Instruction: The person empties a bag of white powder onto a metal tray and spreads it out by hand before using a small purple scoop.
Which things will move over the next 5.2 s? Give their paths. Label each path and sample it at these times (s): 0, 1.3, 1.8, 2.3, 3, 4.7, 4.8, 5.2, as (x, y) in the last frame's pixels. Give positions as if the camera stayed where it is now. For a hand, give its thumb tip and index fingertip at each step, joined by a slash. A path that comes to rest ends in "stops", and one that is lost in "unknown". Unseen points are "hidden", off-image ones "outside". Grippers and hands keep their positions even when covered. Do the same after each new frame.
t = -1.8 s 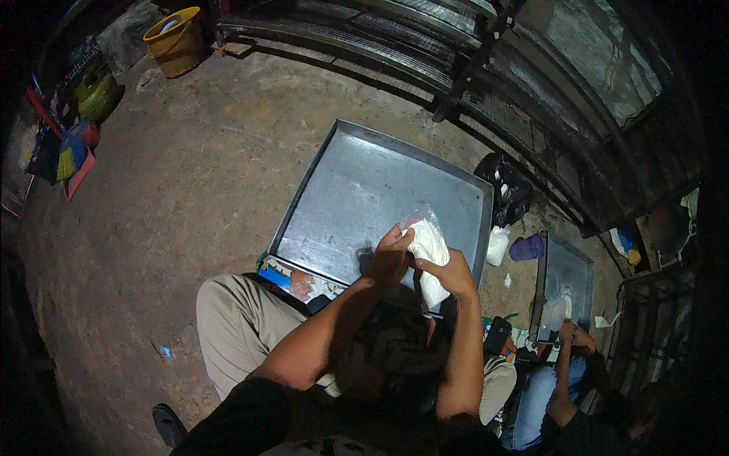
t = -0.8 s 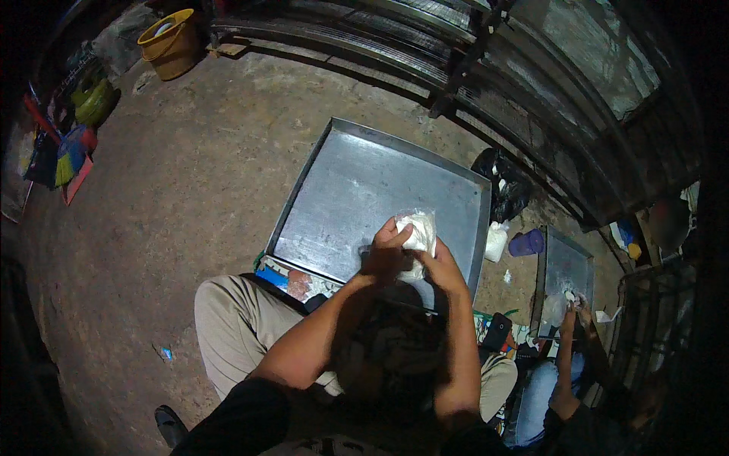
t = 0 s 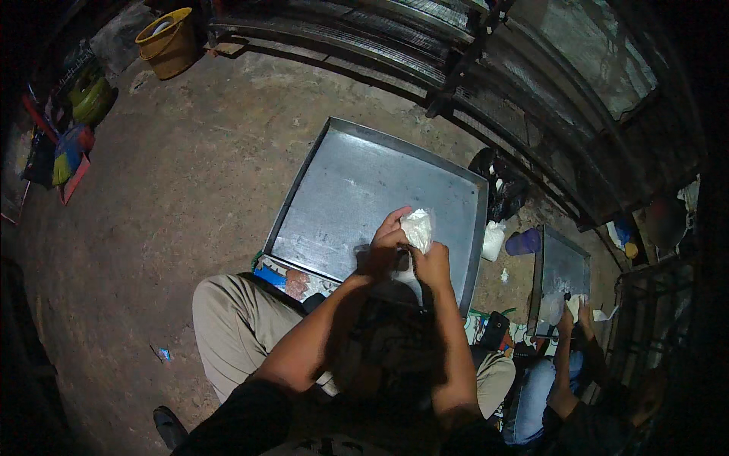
left hand: (405, 232)/(411, 210) (408, 239)/(415, 210) (409, 234)/(416, 207) (404, 233)/(413, 207) (405, 234)/(417, 209) (428, 257)/(428, 239) (428, 256)/(429, 237) (435, 262)/(431, 240)
right hand: (410, 247)/(413, 245) (411, 246)/(408, 232) (411, 243)/(409, 243) (411, 242)/(407, 242) (404, 240)/(408, 229) (414, 231)/(427, 232) stops

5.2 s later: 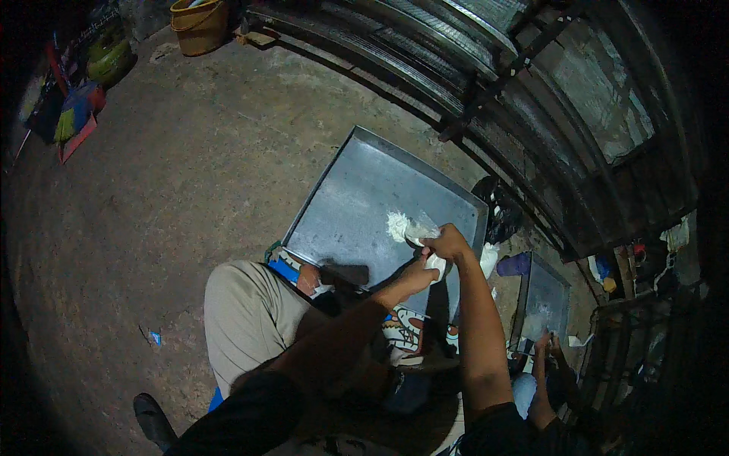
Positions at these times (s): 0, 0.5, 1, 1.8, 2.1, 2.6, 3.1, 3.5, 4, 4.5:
clear plastic bag of white powder: (429, 250) (439, 251) stops
left hand: (434, 271)/(430, 252) (451, 272)/(454, 272) (453, 275)/(457, 272) (453, 275)/(458, 273) (454, 275)/(460, 273) (455, 275)/(459, 276) (455, 273)/(460, 270) (459, 274)/(466, 271) (455, 272)/(462, 267) (457, 271)/(466, 265)
right hand: (419, 241)/(425, 244) (422, 239)/(437, 237) (424, 243)/(438, 226) (425, 244)/(437, 231) (423, 242)/(436, 238) (426, 240)/(438, 233) (422, 241)/(433, 225) (423, 238)/(434, 238) (421, 242)/(437, 234) (422, 236)/(438, 221)

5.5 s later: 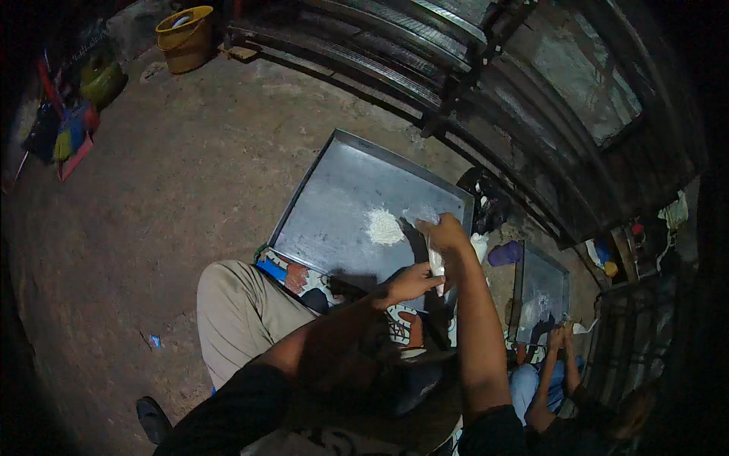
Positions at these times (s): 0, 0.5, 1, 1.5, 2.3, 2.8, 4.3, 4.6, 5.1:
clear plastic bag of white powder: (435, 258) (434, 267) (419, 270) (422, 271) (424, 267) (293, 163) (291, 175) (291, 175) (297, 179)
left hand: (444, 280)/(446, 276) (422, 282)/(420, 264) (401, 280)/(400, 265) (420, 268)/(419, 250) (427, 251)/(422, 256) (301, 138)/(306, 144) (288, 171)/(288, 166) (288, 172)/(275, 149) (308, 160)/(300, 131)
right hand: (419, 225)/(433, 223) (452, 257)/(456, 254) (444, 262)/(448, 256) (442, 259)/(447, 259) (451, 257)/(451, 250) (449, 269)/(451, 269) (372, 249)/(389, 228) (372, 248)/(390, 226) (376, 259)/(396, 235)

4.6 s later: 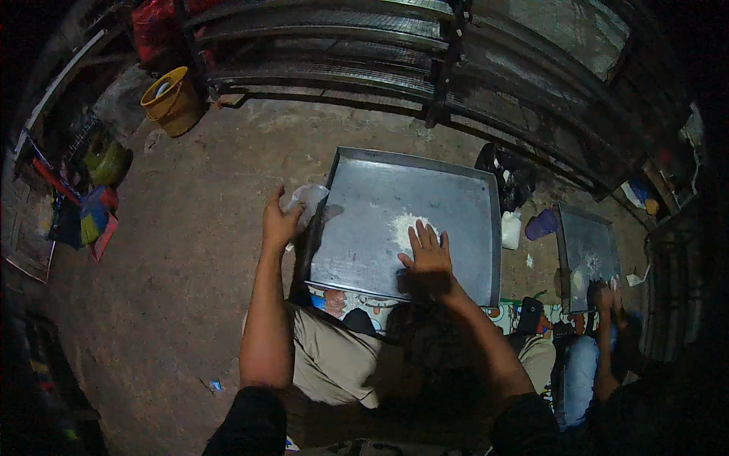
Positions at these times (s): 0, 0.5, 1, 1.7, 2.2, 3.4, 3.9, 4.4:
purple plastic cup: (540, 225) (540, 225) (540, 225) (540, 225) (540, 225) (536, 226) (543, 217) (477, 214)
left hand: (299, 205)/(281, 186) (307, 193)/(290, 168) (374, 234)/(378, 204) (409, 246)/(408, 226) (403, 252)/(404, 239) (424, 271)/(416, 242) (432, 274)/(424, 247) (420, 267)/(410, 241)
right hand: (401, 256)/(413, 228) (408, 265)/(421, 236) (400, 270)/(410, 241) (436, 238)/(434, 229) (419, 237)/(422, 232) (527, 222)/(548, 226) (537, 214)/(554, 213) (472, 218)/(495, 198)

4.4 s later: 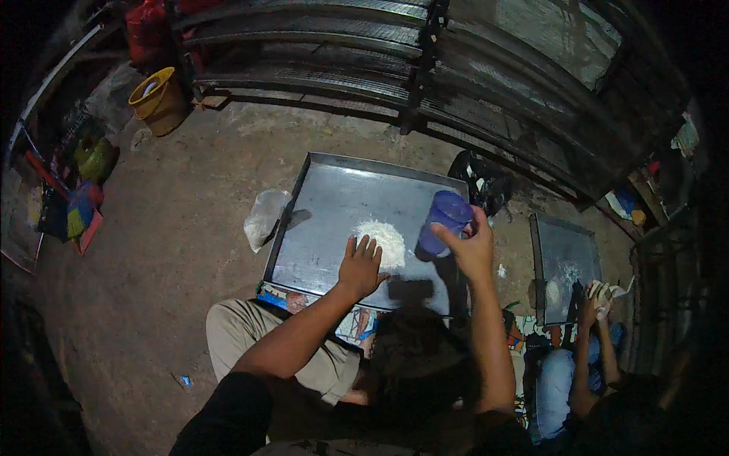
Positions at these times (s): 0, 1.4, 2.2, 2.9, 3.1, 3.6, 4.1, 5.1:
purple plastic cup: (444, 223) (412, 244) (409, 243) (408, 244) (409, 244) (407, 245) (408, 245) (433, 237)
left hand: (388, 275)/(379, 248) (378, 281)/(373, 253) (369, 238)/(365, 237) (366, 261)/(353, 234) (368, 272)/(357, 237) (368, 266)/(359, 241) stops
right hand: (436, 227)/(464, 208) (405, 253)/(424, 231) (408, 259)/(423, 237) (407, 259)/(422, 236) (409, 260)/(422, 236) (406, 258)/(419, 238) (406, 257)/(421, 236) (426, 243)/(448, 226)

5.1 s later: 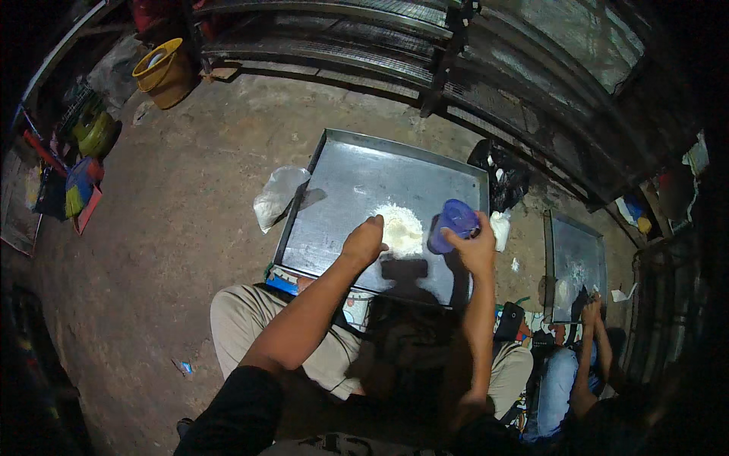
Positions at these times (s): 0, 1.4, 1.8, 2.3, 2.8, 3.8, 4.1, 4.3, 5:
purple plastic cup: (452, 226) (516, 258) stops
left hand: (385, 248)/(377, 227) (396, 232)/(376, 202) (416, 237)/(403, 218) (382, 217)/(366, 199) (411, 245)/(404, 223) (398, 240)/(397, 223) (402, 258)/(392, 232) (409, 267)/(404, 238) (367, 221)/(369, 210)
right hand: (445, 231)/(467, 216) (489, 277)/(514, 272) (481, 269)/(502, 266) (480, 266)/(497, 265) (475, 265)/(495, 261) (465, 264)/(483, 260) (466, 264)/(483, 260) (465, 263)/(480, 258) (404, 224)/(406, 223)

